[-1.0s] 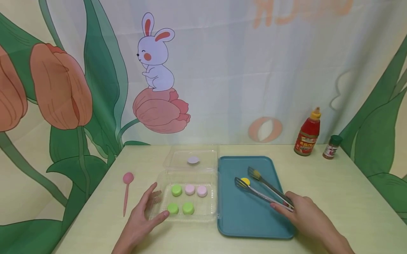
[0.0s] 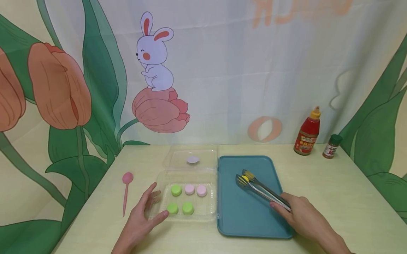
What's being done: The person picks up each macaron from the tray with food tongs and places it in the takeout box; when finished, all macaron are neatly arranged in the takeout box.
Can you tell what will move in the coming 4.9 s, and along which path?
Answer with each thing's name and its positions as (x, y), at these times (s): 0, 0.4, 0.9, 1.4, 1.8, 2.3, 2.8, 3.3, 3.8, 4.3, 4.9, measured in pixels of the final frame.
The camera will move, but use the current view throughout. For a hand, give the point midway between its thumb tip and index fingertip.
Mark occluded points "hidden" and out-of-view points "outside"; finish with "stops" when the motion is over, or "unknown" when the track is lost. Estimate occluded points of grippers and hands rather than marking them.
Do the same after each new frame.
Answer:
metal food tongs: (265, 192) (264, 184) (254, 179) (237, 193) (230, 202) (227, 201) (227, 201) (237, 172) (276, 142) (318, 161) (324, 184)
yellow macaron: (244, 179) (244, 172) (230, 164) (212, 182) (204, 198) (203, 204) (204, 207) stops
right hand: (269, 201) (268, 196) (260, 189) (246, 200) (240, 206) (235, 203) (234, 203) (246, 180) (278, 157) (311, 168) (318, 187)

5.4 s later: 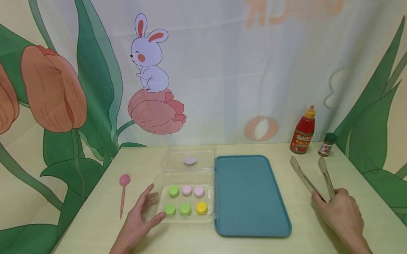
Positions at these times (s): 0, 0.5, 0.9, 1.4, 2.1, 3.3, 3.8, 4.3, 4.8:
clear plastic takeout box with hinged lid: (186, 187) (186, 187) (186, 187) (186, 187) (186, 187) (183, 185) (183, 195) stops
left hand: (163, 192) (164, 192) (160, 190) (155, 170) (165, 167) (160, 169) stops
right hand: (315, 188) (316, 191) (315, 179) (262, 156) (219, 160) (214, 165) (214, 168) (213, 171) (213, 191)

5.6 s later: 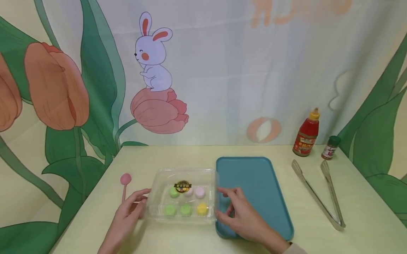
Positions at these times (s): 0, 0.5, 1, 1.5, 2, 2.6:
left hand: (153, 188) (154, 197) stops

